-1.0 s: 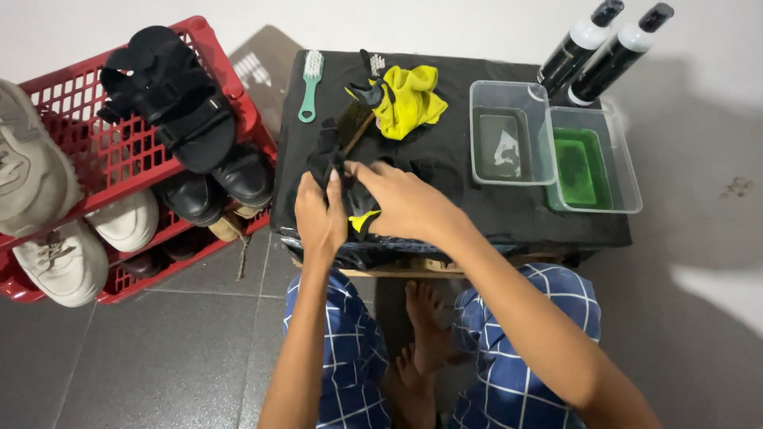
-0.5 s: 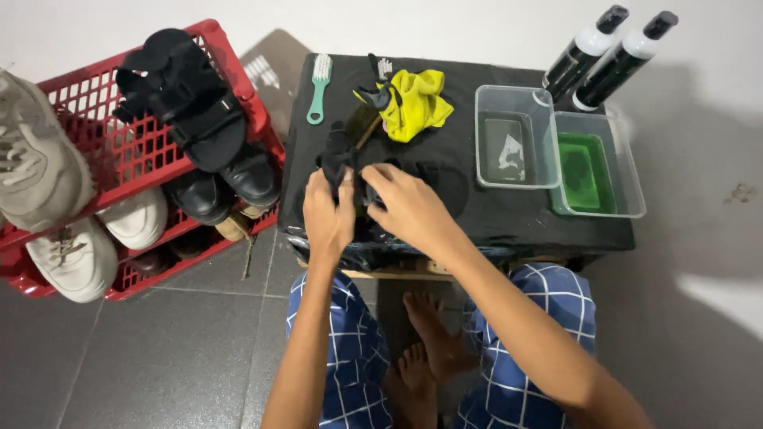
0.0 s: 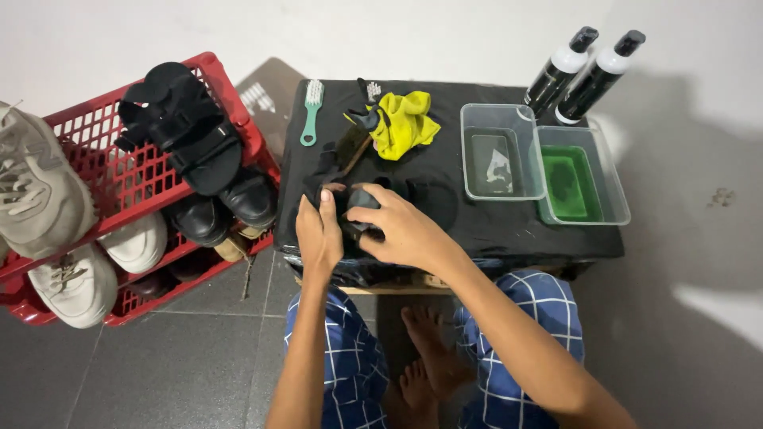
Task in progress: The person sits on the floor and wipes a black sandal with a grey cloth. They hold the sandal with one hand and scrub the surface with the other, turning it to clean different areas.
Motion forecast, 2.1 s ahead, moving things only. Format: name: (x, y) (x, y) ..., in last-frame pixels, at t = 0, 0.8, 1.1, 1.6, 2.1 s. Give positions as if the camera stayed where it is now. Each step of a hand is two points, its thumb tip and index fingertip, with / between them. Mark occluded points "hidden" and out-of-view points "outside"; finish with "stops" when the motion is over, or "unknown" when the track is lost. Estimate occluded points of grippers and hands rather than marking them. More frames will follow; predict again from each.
left hand: (324, 191)/(341, 188) (328, 189)/(349, 191) (326, 190)/(349, 191) (316, 190)/(344, 186) (316, 201)/(326, 182)
right hand: (362, 237)/(340, 216) (353, 235)/(349, 218) (345, 228)/(353, 220) (364, 209)/(344, 203) (371, 233)/(347, 201)

